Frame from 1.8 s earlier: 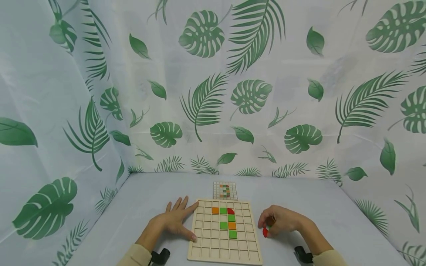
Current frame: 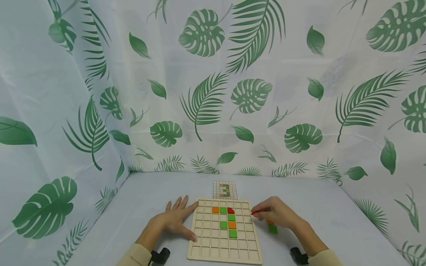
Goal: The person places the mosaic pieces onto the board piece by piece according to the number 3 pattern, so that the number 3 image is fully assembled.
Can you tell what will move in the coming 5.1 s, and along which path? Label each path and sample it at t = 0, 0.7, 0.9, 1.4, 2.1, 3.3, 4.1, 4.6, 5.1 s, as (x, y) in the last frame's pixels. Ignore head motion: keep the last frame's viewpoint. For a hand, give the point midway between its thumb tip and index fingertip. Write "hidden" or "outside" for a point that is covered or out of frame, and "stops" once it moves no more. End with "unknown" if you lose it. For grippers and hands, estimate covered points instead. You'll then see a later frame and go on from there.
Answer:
red quarter-circle mosaic tile: (254, 213) (249, 216) (248, 217) (243, 215) (238, 225) (233, 241) stops
right hand: (259, 214) (255, 217) (252, 217) (247, 216) (243, 226) (240, 241) stops

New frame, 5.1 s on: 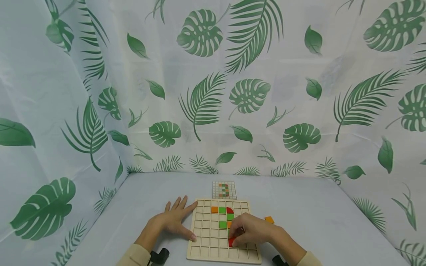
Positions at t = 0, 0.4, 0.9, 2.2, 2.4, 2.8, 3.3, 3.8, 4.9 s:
green square mosaic tile: (272, 230) (272, 230) (272, 230) (272, 230) (272, 230) (272, 230) (270, 228) (269, 228) (256, 223)
right hand: (238, 242) (238, 241) (237, 237) (265, 217) (266, 219) (272, 224) (276, 228) (274, 229) (263, 224)

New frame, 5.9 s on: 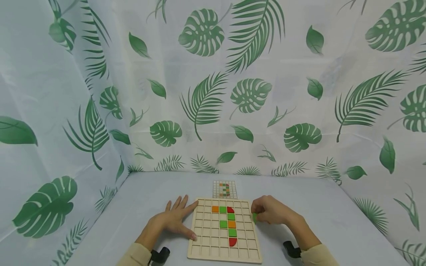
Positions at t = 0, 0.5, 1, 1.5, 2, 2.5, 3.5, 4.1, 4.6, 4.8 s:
green square mosaic tile: (254, 217) (240, 215) (228, 219) (225, 225) (223, 233) (224, 237) (223, 241) stops
right hand: (260, 217) (246, 214) (236, 217) (232, 223) (230, 231) (230, 235) (230, 241) (229, 239) (230, 226) (231, 223)

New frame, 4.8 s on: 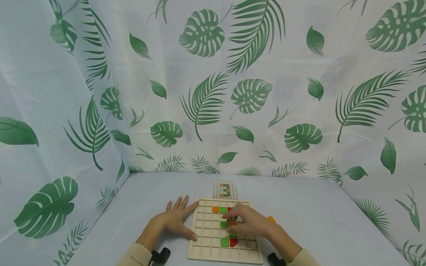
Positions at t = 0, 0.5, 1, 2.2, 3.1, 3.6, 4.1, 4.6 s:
orange square mosaic tile: (272, 219) hidden hidden hidden (270, 220) (268, 220) (264, 218) (254, 212)
right hand: (231, 223) (237, 217) (246, 213) (263, 214) (273, 221) (272, 221) (268, 218) (259, 211)

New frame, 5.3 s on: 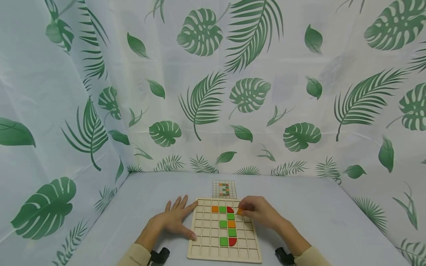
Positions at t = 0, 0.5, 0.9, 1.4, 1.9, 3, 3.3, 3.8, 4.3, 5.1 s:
orange square mosaic tile: (240, 212) (233, 213) (228, 215) (222, 219) (218, 224) (215, 234) (215, 235) (214, 240) stops
right hand: (246, 211) (239, 212) (234, 214) (228, 218) (224, 223) (221, 233) (220, 234) (220, 238) (220, 239) (221, 241)

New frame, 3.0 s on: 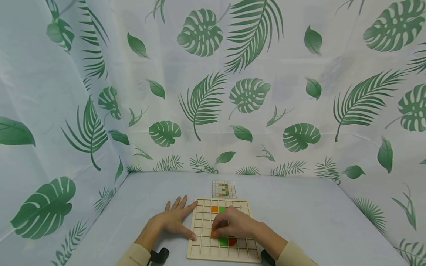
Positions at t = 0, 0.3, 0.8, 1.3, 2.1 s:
orange square mosaic tile: (214, 233) (214, 235) (214, 240) stops

